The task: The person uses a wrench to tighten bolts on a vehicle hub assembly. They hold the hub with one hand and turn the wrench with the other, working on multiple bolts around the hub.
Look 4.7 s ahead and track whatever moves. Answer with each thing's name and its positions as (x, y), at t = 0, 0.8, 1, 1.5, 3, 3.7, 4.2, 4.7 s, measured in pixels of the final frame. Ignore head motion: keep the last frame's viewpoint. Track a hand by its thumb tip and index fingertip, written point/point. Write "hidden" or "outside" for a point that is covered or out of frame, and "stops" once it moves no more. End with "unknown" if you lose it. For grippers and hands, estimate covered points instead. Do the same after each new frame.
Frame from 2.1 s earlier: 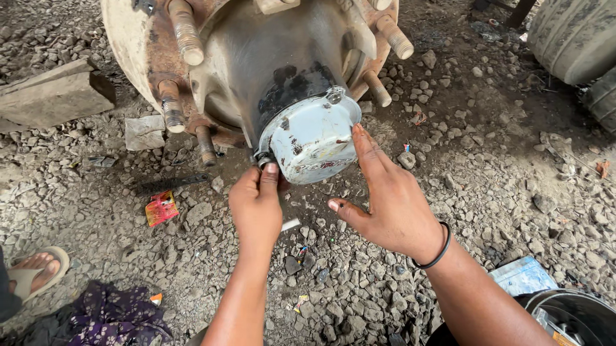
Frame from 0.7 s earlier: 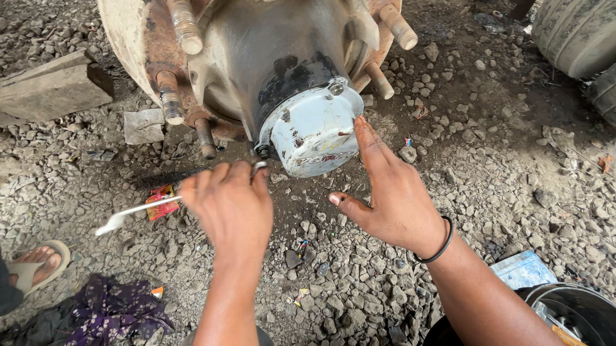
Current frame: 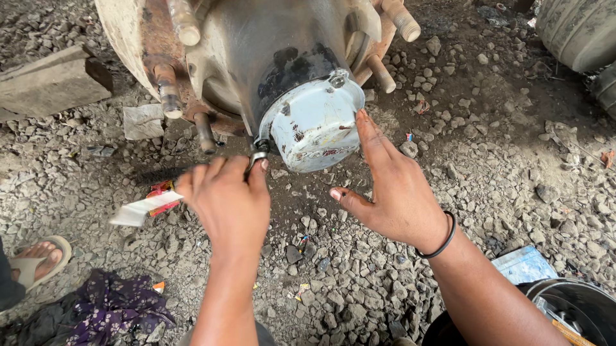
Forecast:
silver ring wrench: (179, 193) (185, 194) (263, 155) (181, 199) (273, 183) (286, 183) (264, 154) (211, 215)
left hand: (260, 163)/(248, 168) (267, 165)/(259, 172) (269, 160)/(272, 175) (261, 163)/(249, 168) (272, 152)/(274, 165) (271, 151)/(284, 160) (270, 159)/(274, 169) (269, 159)/(263, 172)

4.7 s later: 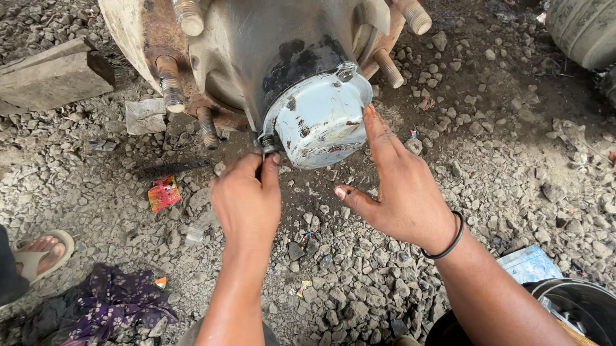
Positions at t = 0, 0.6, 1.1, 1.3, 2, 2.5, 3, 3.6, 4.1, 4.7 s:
silver ring wrench: (214, 211) (185, 190) (283, 191) (192, 201) (229, 189) (181, 194) (205, 197) (194, 198) (263, 144) (263, 144)
left hand: (273, 155)/(266, 168) (267, 156)/(256, 161) (274, 145)/(277, 161) (267, 156)/(256, 162) (271, 157)/(267, 164) (264, 160)/(254, 165) (267, 154)/(261, 164) (266, 152)/(256, 166) (271, 146)/(271, 168) (273, 149)/(271, 171)

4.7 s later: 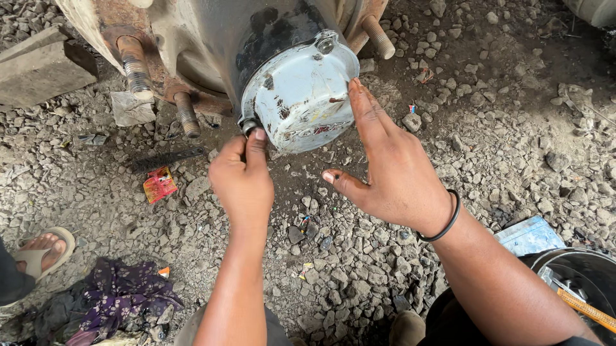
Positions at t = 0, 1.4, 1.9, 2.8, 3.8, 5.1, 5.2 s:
silver ring wrench: (250, 128) (218, 178) (270, 166) (202, 186) (197, 189) (270, 167) (277, 162)
left hand: (261, 133)/(261, 156) (259, 140)/(254, 149) (255, 133)/(266, 149) (255, 133)/(250, 148) (256, 137)/(249, 149) (251, 137)/(266, 150) (252, 132)/(267, 153)

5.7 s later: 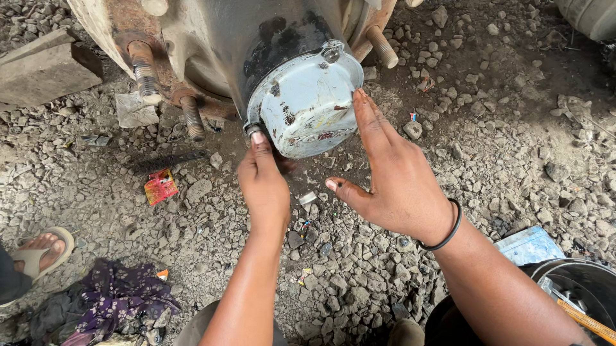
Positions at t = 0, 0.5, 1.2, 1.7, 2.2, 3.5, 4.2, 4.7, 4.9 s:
silver ring wrench: (286, 170) (258, 136) (255, 134) (287, 165) (255, 134) (217, 181) (247, 146) (283, 165) (282, 173)
left hand: (255, 135)/(281, 146) (259, 140)/(273, 154) (256, 141)/(260, 162) (251, 139)/(277, 151) (260, 139)/(267, 164) (257, 151)/(246, 168) (255, 154)/(252, 159) (264, 150)/(275, 161) (265, 147)/(277, 150)

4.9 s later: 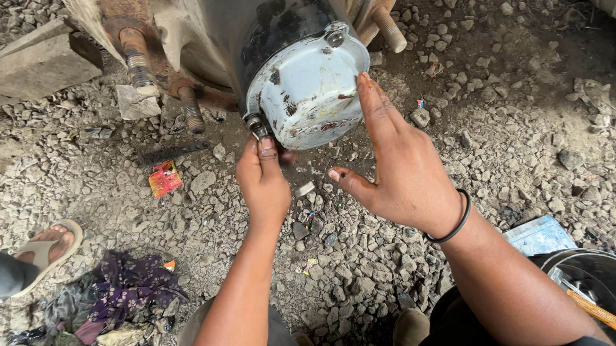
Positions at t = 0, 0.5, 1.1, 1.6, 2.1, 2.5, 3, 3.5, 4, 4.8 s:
silver ring wrench: (286, 163) (262, 134) (204, 173) (281, 165) (292, 157) (276, 165) (258, 168) (202, 179) (266, 163) (262, 135)
left hand: (267, 137)/(280, 140) (270, 139)/(277, 148) (255, 145)/(247, 156) (265, 137)/(277, 145) (258, 139)/(276, 145) (272, 129)/(285, 132) (263, 141)/(268, 149) (251, 150)/(247, 157) (261, 145)/(270, 152) (268, 140)/(271, 148)

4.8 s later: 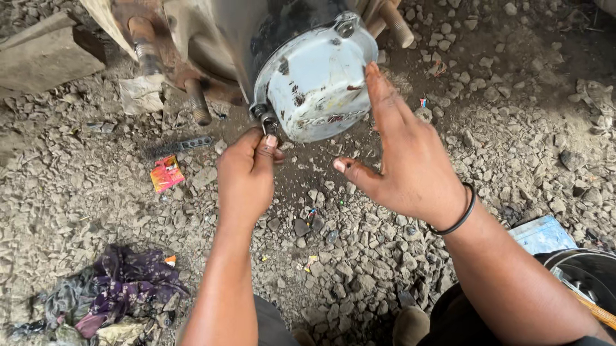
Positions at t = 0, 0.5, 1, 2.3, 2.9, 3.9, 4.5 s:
silver ring wrench: (267, 130) (295, 151) (315, 143) (304, 113) (328, 133) (293, 110) (321, 133)
left hand: (272, 135)/(275, 143) (284, 130)/(293, 129) (296, 126)/(302, 136) (288, 117)/(267, 84) (290, 114)/(268, 87) (286, 113)/(262, 88) (280, 116)/(262, 85)
right hand: (341, 165)/(380, 65) (383, 124)/(396, 73) (323, 162)/(325, 174) (248, 186)/(242, 189) (338, 146)/(330, 134) (241, 171)/(233, 178) (326, 140)/(323, 131)

